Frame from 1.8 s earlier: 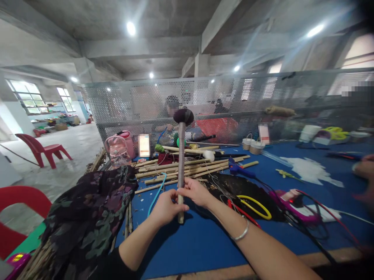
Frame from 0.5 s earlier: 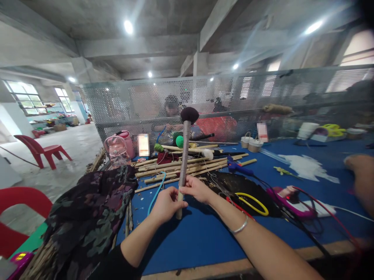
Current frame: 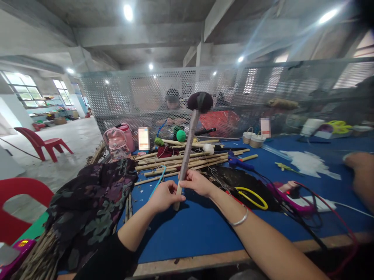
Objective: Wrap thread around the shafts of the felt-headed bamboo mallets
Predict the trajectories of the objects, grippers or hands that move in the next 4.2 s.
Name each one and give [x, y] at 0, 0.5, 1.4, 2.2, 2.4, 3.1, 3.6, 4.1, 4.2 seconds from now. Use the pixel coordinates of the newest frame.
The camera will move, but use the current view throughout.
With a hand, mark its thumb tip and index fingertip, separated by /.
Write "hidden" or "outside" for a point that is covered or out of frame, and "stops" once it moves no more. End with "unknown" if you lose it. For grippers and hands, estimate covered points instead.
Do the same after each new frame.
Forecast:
bamboo mallet with dark felt head and grey-wrapped shaft: [188, 148] [202, 145] [186, 153] [192, 149] [187, 152] [188, 151] [182, 156] [189, 152] [192, 152]
left hand: [186, 199]/[179, 193] [184, 193]/[178, 190] [186, 194]/[183, 188] [187, 196]/[185, 195] [188, 194]/[182, 188] [187, 194]/[184, 195] [189, 193]/[183, 191] [184, 186]/[181, 183] [185, 186]/[181, 184]

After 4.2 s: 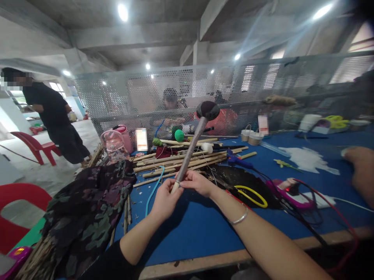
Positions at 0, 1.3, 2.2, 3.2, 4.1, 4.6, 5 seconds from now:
left hand: [184, 187]/[180, 185] [184, 185]/[177, 185] [180, 181]/[179, 178] [179, 181]/[183, 185] [185, 195]/[181, 188] [184, 193]/[179, 184] [183, 187]/[184, 189]
right hand: [180, 185]/[177, 180] [178, 181]/[177, 176] [178, 179]/[176, 174] [180, 177]/[177, 173] [176, 182]/[181, 179] stops

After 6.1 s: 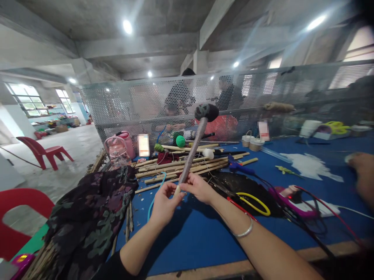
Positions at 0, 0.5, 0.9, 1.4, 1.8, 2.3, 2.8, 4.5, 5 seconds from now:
bamboo mallet with dark felt head and grey-wrapped shaft: [193, 152] [198, 152] [186, 154] [192, 152] [187, 156] [189, 156] [187, 159] [150, 155] [150, 156]
left hand: [185, 192]/[179, 189] [184, 194]/[179, 186] [180, 186]/[182, 192] [181, 187]/[180, 190] [185, 191]/[180, 189] [184, 191]/[182, 192] [186, 195]/[186, 194] [152, 173]/[155, 178] [151, 174]/[154, 180]
right hand: [179, 187]/[180, 181] [176, 186]/[179, 183] [177, 182]/[178, 182] [179, 182]/[178, 180] [177, 184]/[180, 182] [177, 185]/[180, 183] [178, 188]/[181, 183] [306, 145]/[312, 144] unknown

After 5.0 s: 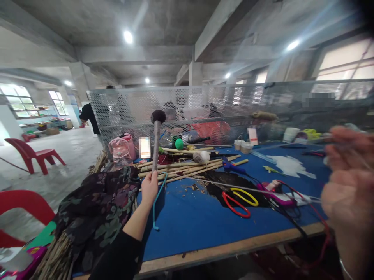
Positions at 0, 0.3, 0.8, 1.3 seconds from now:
bamboo mallet with dark felt head and grey-wrapped shaft: [155, 156] [154, 156] [153, 149] [153, 146]
loose bundle of grey thread: hidden hidden [199, 187] [184, 161]

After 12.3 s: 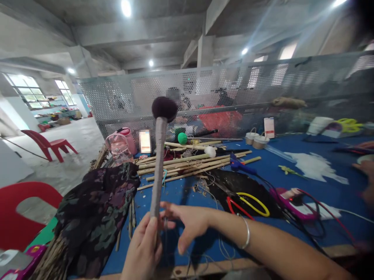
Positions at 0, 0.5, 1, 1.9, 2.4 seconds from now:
bamboo mallet with dark felt head and grey-wrapped shaft: [158, 177] [157, 148] [186, 148] [182, 156] [177, 160]
loose bundle of grey thread: [205, 263] [233, 237] [184, 206] stops
left hand: [158, 218]/[163, 219] [155, 183]/[156, 192] [178, 179]/[179, 184] [175, 184]/[178, 188] [181, 188]/[173, 188]
right hand: [179, 257]/[154, 206] [215, 200]/[211, 199] [173, 178]/[173, 178] [174, 186]/[176, 188] [178, 186]/[178, 189]

